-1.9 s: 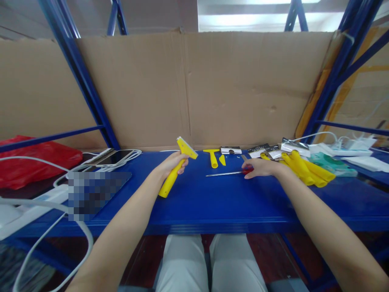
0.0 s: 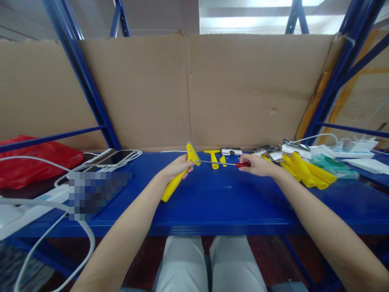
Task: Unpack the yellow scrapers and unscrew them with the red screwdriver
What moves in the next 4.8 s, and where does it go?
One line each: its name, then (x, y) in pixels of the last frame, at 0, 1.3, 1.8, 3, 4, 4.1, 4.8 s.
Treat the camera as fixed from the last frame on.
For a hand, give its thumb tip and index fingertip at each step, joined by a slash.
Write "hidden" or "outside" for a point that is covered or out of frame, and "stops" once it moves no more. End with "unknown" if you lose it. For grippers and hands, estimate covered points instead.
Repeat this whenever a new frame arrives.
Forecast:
red-handled screwdriver: (228, 164) (219, 166) (222, 169) (222, 169) (222, 169) (222, 169) (224, 175)
left hand: (196, 165)/(195, 163) (188, 166)/(189, 164) (190, 168)/(190, 165) (191, 169)/(191, 165) (191, 168)/(191, 165) (191, 168)/(192, 165) (193, 171)/(194, 169)
right hand: (239, 168)/(243, 166) (229, 170)/(231, 169) (231, 173)/(232, 168) (229, 172)/(233, 174) (231, 172)/(232, 174) (231, 170)/(233, 174) (230, 180)/(233, 181)

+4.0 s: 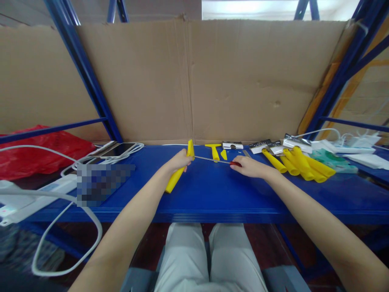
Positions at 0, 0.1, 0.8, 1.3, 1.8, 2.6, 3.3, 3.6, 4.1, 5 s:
right hand: (231, 165)/(232, 167) (231, 163)/(233, 167) (230, 173)/(233, 173) (231, 172)/(234, 170) (234, 168)/(236, 165) (234, 167)/(237, 164) (234, 167)/(238, 164) (232, 165)/(234, 165) (233, 166)/(233, 164) (237, 165)/(237, 164)

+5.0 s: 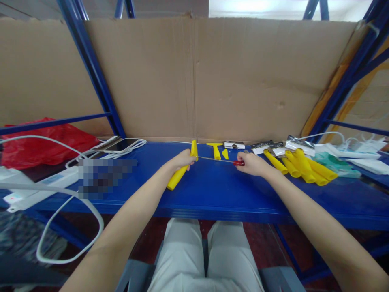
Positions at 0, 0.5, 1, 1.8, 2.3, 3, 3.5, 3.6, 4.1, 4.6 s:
red-handled screwdriver: (227, 161) (228, 161) (230, 160) (229, 161) (228, 162) (229, 162) (228, 161) (229, 161) (230, 162) (223, 170)
right hand: (238, 165)/(239, 164) (239, 166)/(239, 164) (241, 165)/(242, 165) (239, 165)/(240, 167) (239, 166)/(240, 167) (240, 167)/(241, 169) (239, 165)/(240, 166) (240, 165)/(240, 165) (240, 167)/(243, 165) (226, 169)/(225, 164)

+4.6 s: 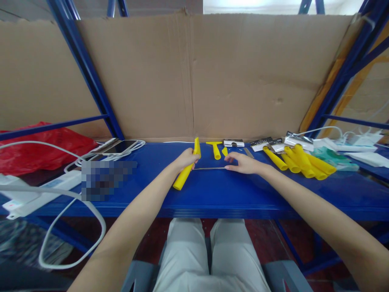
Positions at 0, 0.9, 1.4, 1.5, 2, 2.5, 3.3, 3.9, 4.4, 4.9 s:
red-handled screwdriver: (224, 168) (227, 169) (227, 169) (227, 169) (227, 169) (227, 169) (227, 169) (226, 169) (226, 162) (227, 154)
small metal screw: hidden (203, 154) (203, 154) (207, 153) (244, 147) (241, 150) (240, 149) (240, 149) hidden hidden
left hand: (199, 159)/(199, 155) (201, 160)/(201, 155) (201, 160)/(201, 156) (199, 159)/(199, 155) (201, 157)/(201, 154) (203, 158)/(203, 156) (208, 159)/(205, 156) (198, 158)/(198, 155) (193, 155)/(190, 148) (197, 156)/(196, 149)
right hand: (226, 167)/(225, 162) (204, 155)/(203, 156) (206, 156)/(205, 157) (208, 154)/(207, 155) (245, 147)/(243, 149) (243, 151)/(241, 152) (242, 149)/(241, 151) (234, 173)/(233, 170) (237, 168)/(238, 163) (234, 161)/(238, 156)

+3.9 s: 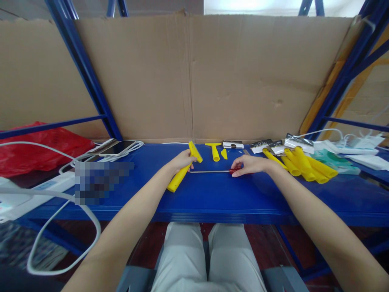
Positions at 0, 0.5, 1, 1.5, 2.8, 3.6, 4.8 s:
red-handled screwdriver: (225, 171) (225, 164) (226, 156) (226, 156) (223, 155) stops
left hand: (196, 160)/(197, 156) (191, 157)/(189, 150) (195, 157)/(194, 150) stops
right hand: (233, 176)/(232, 172) (236, 170)/(237, 165) (233, 163)/(237, 158) (235, 163)/(238, 158) (232, 159)/(232, 159) stops

